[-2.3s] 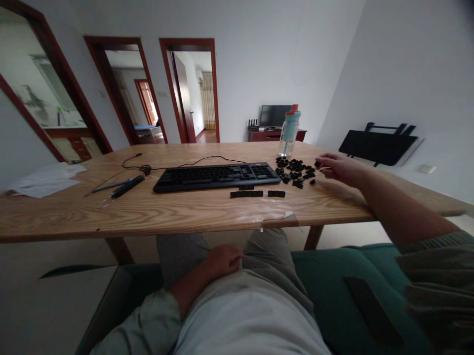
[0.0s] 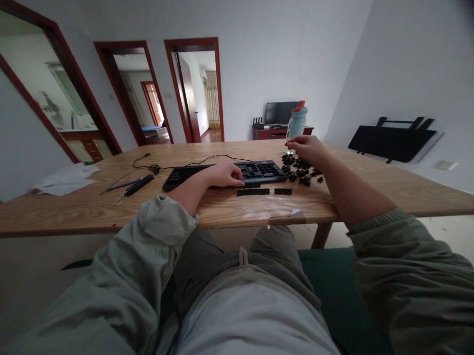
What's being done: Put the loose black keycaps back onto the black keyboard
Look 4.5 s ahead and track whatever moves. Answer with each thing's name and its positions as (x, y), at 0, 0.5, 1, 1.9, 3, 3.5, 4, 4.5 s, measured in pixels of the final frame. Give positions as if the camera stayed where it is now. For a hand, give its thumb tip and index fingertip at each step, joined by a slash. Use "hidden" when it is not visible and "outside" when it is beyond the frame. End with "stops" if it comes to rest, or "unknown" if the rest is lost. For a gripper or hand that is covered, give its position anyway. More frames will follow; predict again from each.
black keycap: (329, 168) (327, 167) (316, 156) (289, 158) (267, 183) stops
left hand: (244, 186)/(240, 186) (240, 169)/(236, 173) stops
right hand: (288, 146)/(286, 147) (332, 168)/(327, 168) (316, 156)/(315, 159) (288, 163)/(288, 160) (269, 180)/(267, 182) (294, 159)/(295, 160) (312, 169)/(316, 170) (308, 170)/(316, 170)

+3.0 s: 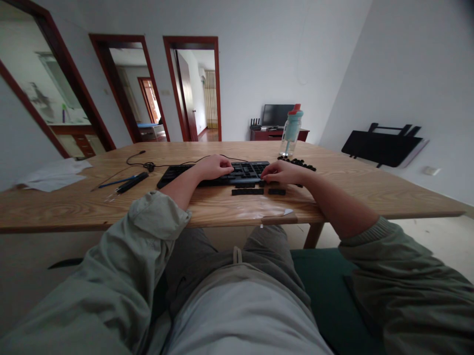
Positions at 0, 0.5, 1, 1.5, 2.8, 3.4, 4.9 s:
right hand: (264, 180)/(262, 182) (289, 161)/(290, 162) (306, 171)/(309, 172) (302, 171)/(309, 171) (291, 167)/(293, 168) (301, 178)/(305, 178) (286, 168)/(287, 166)

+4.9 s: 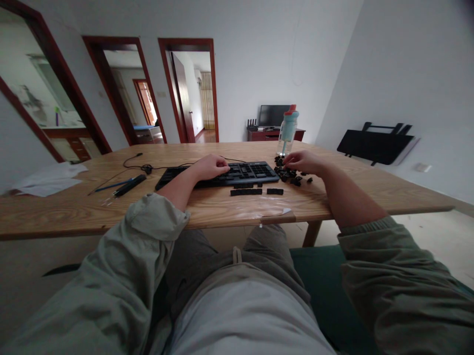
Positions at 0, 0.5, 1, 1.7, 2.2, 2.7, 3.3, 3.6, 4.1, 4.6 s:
right hand: (284, 168)/(284, 165) (283, 169)/(284, 170) (284, 163)/(285, 166) (288, 169)/(289, 170) (282, 164)/(284, 166) (284, 167)/(285, 168) (298, 174)/(303, 176) (298, 172)/(304, 174) (296, 178)/(300, 177) (295, 175)/(299, 174)

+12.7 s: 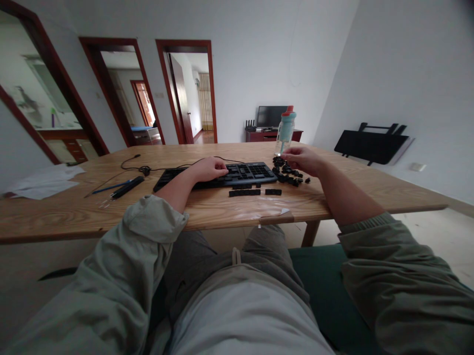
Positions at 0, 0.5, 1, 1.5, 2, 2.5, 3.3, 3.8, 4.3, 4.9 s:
black keycap: (281, 157) (277, 159) (277, 158) (281, 157) (265, 167) (261, 187) (262, 191) stops
right hand: (280, 157)/(283, 159) (278, 162)/(281, 161) (280, 160)/(279, 157) (280, 158)/(281, 158) (268, 169)/(264, 167) (266, 188)/(263, 187) (265, 195)/(263, 191) (264, 190)/(262, 188) stops

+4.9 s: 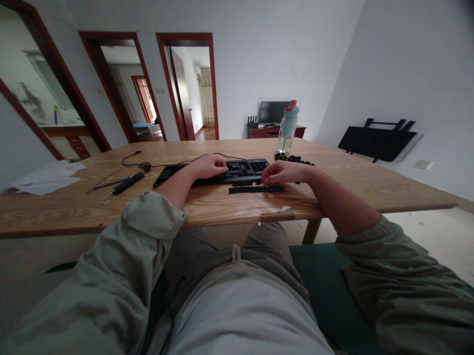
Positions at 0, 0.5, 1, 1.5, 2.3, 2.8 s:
right hand: (266, 184)/(263, 185) (265, 189)/(265, 189) (267, 184)/(265, 186) (268, 173)/(261, 172) (263, 170)/(259, 168) (272, 164)/(273, 160)

